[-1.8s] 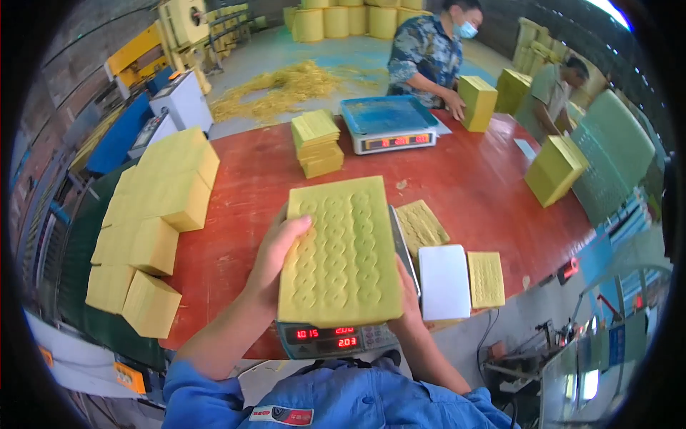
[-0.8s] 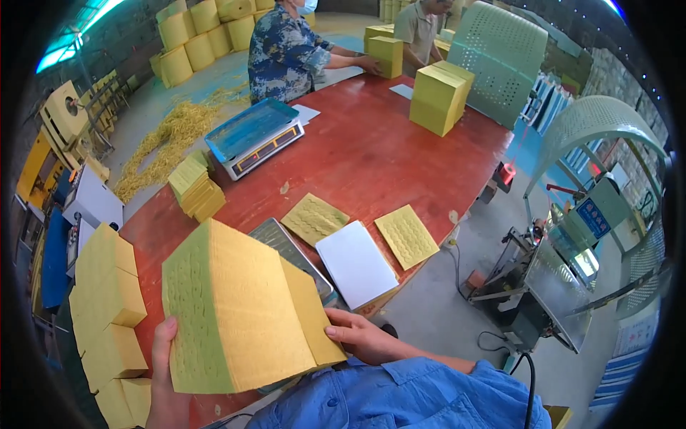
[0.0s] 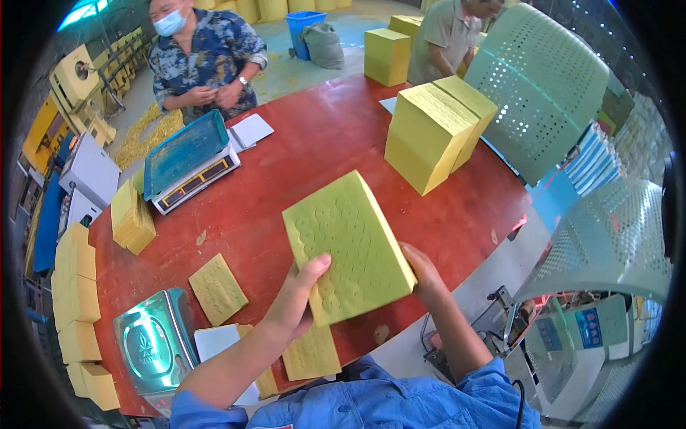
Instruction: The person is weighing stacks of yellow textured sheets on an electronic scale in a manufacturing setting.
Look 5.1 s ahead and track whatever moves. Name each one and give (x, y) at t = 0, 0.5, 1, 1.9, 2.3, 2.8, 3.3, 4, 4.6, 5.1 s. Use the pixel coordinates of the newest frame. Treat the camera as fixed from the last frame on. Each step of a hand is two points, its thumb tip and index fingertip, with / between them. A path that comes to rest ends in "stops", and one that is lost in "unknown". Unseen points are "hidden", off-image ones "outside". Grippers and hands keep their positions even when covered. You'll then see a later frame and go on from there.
tall stack of yellow sheets: (348, 249) (400, 181) (396, 167) (404, 160) stops
stack of yellow embossed sheets: (83, 300) (83, 300) (83, 300) (83, 300) (83, 300) (83, 300) (83, 300) (90, 295) (115, 345) (151, 411)
left hand: (328, 260)/(337, 244) (390, 179)/(346, 159) (401, 215)/(408, 162) (360, 283)/(335, 227) outside outside (114, 393)/(101, 377) (88, 281)/(82, 268) (116, 334)/(105, 314) (148, 412)/(130, 392)
right hand: (405, 248)/(391, 246) (434, 235)/(432, 227) (390, 237)/(396, 233) (394, 250)/(390, 249) (210, 409)/(204, 404) outside (131, 415)/(128, 412) (133, 392)/(133, 387) (148, 418)/(145, 413) (188, 418)/(184, 413)

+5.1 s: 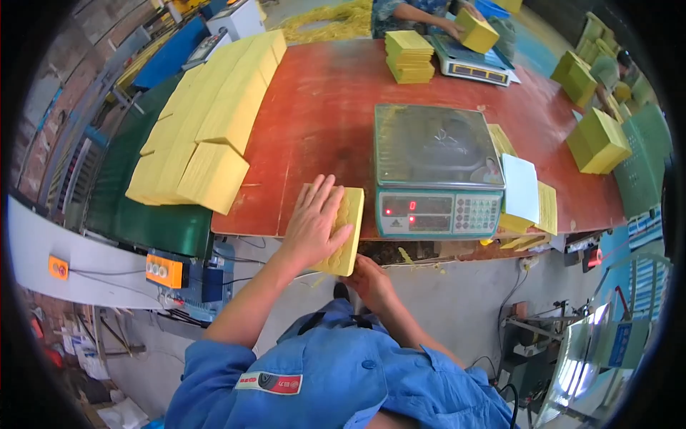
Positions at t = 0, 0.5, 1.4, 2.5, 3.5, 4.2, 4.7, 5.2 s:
stack of yellow embossed sheets: (331, 230) (320, 227) (447, 122) (442, 125) (452, 130) stops
stack of yellow embossed sheets: (212, 177) (212, 177) (212, 177) (212, 177) (212, 177) (234, 185) (291, 216) (311, 230)
left hand: (346, 224)/(337, 187) (315, 243)/(311, 212) (420, 134)/(438, 131) (418, 107)/(418, 90) (182, 182)/(183, 172) (227, 198)/(215, 184) (275, 229)/(260, 200) (290, 241)/(289, 220)
right hand: (361, 260)/(351, 255) (351, 247)/(335, 241) (474, 110)/(472, 98) (443, 129)/(441, 110) (232, 192)/(219, 174) (249, 185)/(245, 164) (311, 231)/(313, 200) (348, 247)/(349, 240)

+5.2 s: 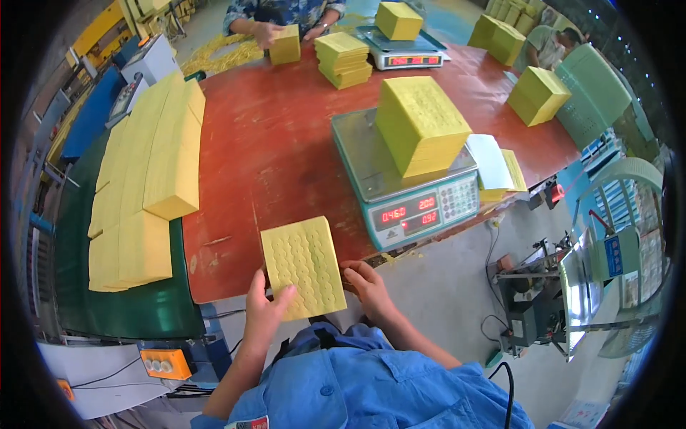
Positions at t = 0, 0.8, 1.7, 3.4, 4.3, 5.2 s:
stack of yellow embossed sheets: (420, 125) (420, 125) (420, 125) (412, 158) (418, 146) (417, 137)
stack of yellow embossed sheets: (303, 268) (320, 293) (441, 76) (406, 86) (429, 81) (430, 79)
left hand: (291, 288)/(279, 265) (289, 314)/(294, 296) (409, 55)/(400, 72) (365, 135)/(357, 129) (371, 116)/(372, 109) (333, 269)/(344, 259)
right hand: (346, 271)/(342, 263) (353, 285)/(344, 280) (463, 87)/(445, 93) (444, 104)/(422, 95) (452, 110)/(431, 104) (484, 233)/(473, 224)

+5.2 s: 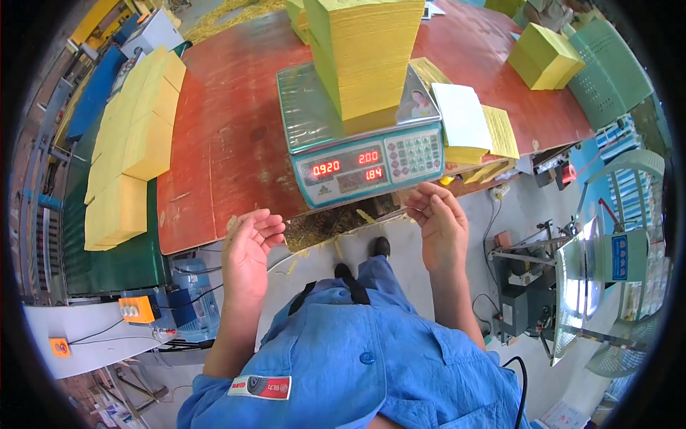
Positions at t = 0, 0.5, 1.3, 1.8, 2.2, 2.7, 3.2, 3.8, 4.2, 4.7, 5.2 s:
stack of yellow embossed sheets: (367, 86) (367, 86) (367, 86) (367, 86) (367, 86) (367, 86) (367, 86) (367, 86) (367, 86) (365, 99) (354, 136)
stack of yellow embossed sheets: (362, 27) (362, 27) (362, 27) (362, 27) (362, 27) (362, 27) (362, 27) (362, 27) (362, 27) (354, 21) (350, 56)
thin bunch of yellow sheets: hidden hidden outside outside (437, 109) (521, 144) (497, 129) stops
left hand: (247, 220)/(264, 212) (251, 165)/(264, 154) (353, 21)/(349, 6) (346, 1)/outside (412, 175)/(419, 164) (509, 165)/(517, 149) (501, 175)/(504, 145) (508, 174)/(504, 155) (477, 164)/(480, 149) (279, 26)/(304, 22) (286, 26)/(322, 32)
right hand: (437, 197)/(424, 185) (424, 177)/(411, 167) (422, 131)/(408, 130) (412, 146)/(397, 143) (476, 136)/(446, 111) (527, 167)/(521, 151) (505, 142)/(506, 127) (515, 149)/(513, 139) (489, 134)/(487, 118) (385, 40)/(372, 40) (393, 74)/(384, 65)

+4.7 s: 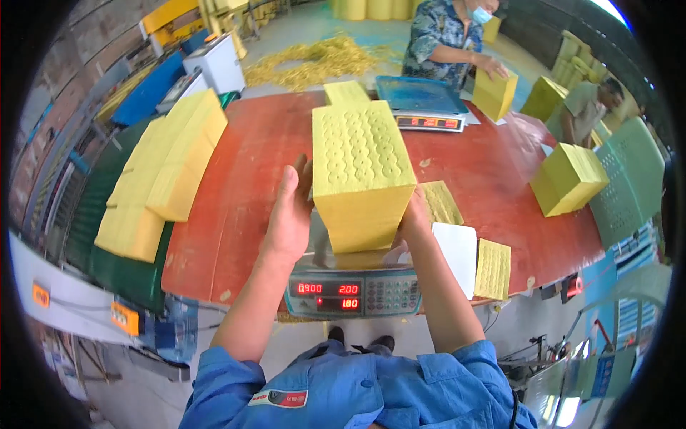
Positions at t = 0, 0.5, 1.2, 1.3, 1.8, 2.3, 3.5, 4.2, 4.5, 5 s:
stack of yellow embossed sheets: (362, 231) (340, 268) (342, 265) (346, 265) (349, 259) (341, 261) (510, 212) (524, 209) (524, 209) (531, 207)
stack of yellow embossed sheets: (362, 161) (344, 208) (334, 209) (338, 207) (333, 208) (313, 210) (518, 169) (540, 174) stops
left hand: (284, 168)/(315, 155) (286, 175)/(324, 177) (308, 178)/(328, 185) (309, 174)/(329, 181) (302, 176)/(320, 181) (268, 174)/(296, 181) (519, 153)/(517, 162) (541, 162)/(529, 170) (532, 163)/(516, 177) (528, 175)/(517, 184)
right hand: (396, 173)/(387, 166) (392, 215)/(389, 199) (383, 219)/(386, 203) (384, 217)/(388, 201) (373, 283)/(370, 276) (363, 275)/(346, 268) (528, 206)/(518, 205) (534, 225)/(536, 218) (533, 227)/(536, 220) (532, 220)/(537, 217)

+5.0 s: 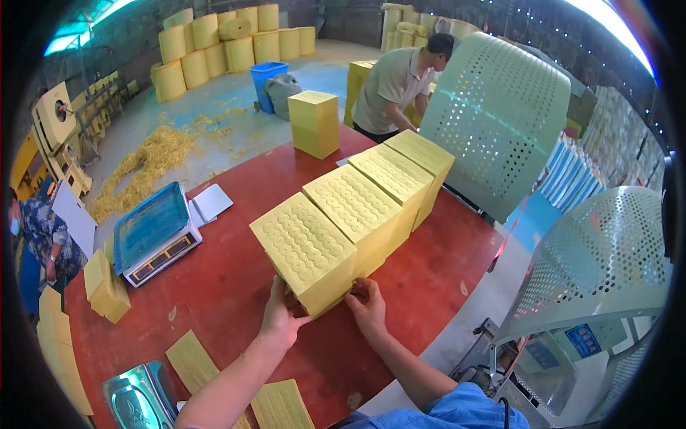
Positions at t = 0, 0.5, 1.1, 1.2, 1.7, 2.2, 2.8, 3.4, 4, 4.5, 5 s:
stack of yellow embossed sheets: (325, 292) (312, 281) stops
stack of yellow embossed sheets: (304, 247) (315, 256) stops
stack of yellow embossed sheets: hidden hidden hidden hidden hidden hidden (78, 391) hidden hidden hidden (122, 403)
left hand: (277, 272)/(289, 273) (220, 423)/(237, 407) unknown
right hand: (346, 295)/(355, 282) (294, 380)/(291, 365) unknown

